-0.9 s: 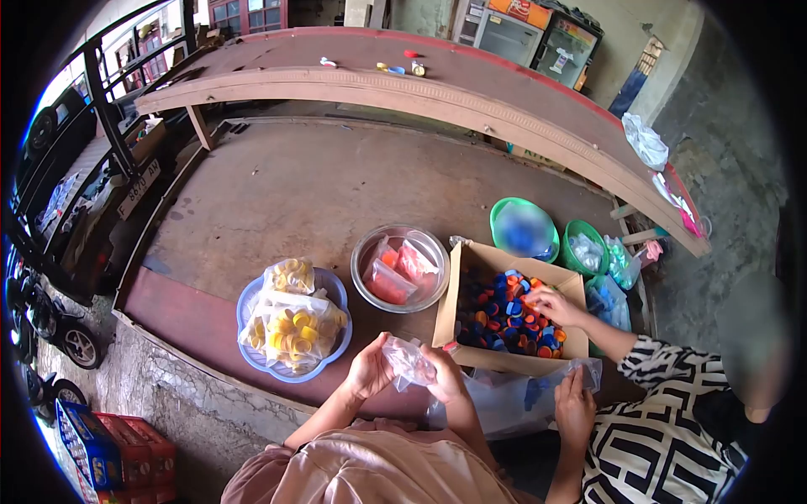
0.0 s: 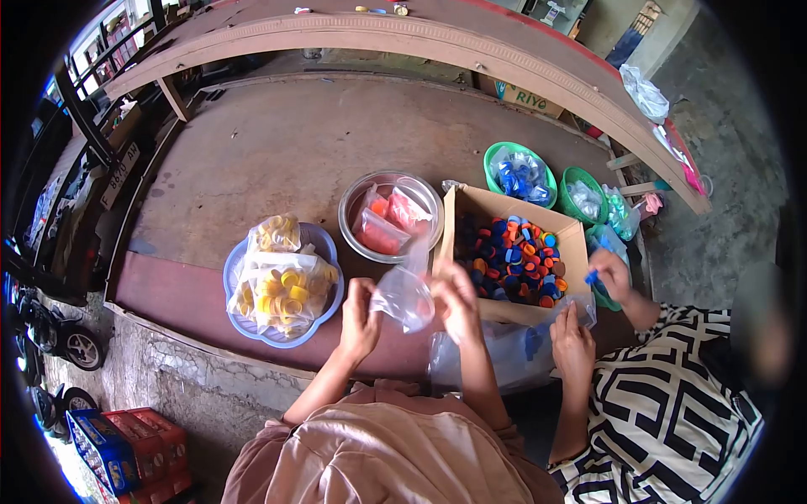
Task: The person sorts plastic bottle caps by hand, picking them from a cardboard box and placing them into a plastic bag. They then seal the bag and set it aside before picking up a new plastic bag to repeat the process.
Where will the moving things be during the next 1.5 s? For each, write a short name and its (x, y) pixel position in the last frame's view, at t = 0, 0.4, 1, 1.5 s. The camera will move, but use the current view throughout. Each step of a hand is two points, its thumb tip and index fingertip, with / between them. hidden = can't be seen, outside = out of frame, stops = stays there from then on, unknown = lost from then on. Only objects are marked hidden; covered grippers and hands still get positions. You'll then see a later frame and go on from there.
clear plastic bag of white bottle caps: (403, 297) (409, 292) (417, 288) (413, 283)
left hand: (377, 301)/(375, 293) (395, 307)/(382, 290) (404, 316)/(397, 295) (393, 311)/(393, 297)
right hand: (440, 283)/(438, 260) (415, 304)/(436, 272) (436, 302)/(433, 286) (414, 311)/(408, 291)

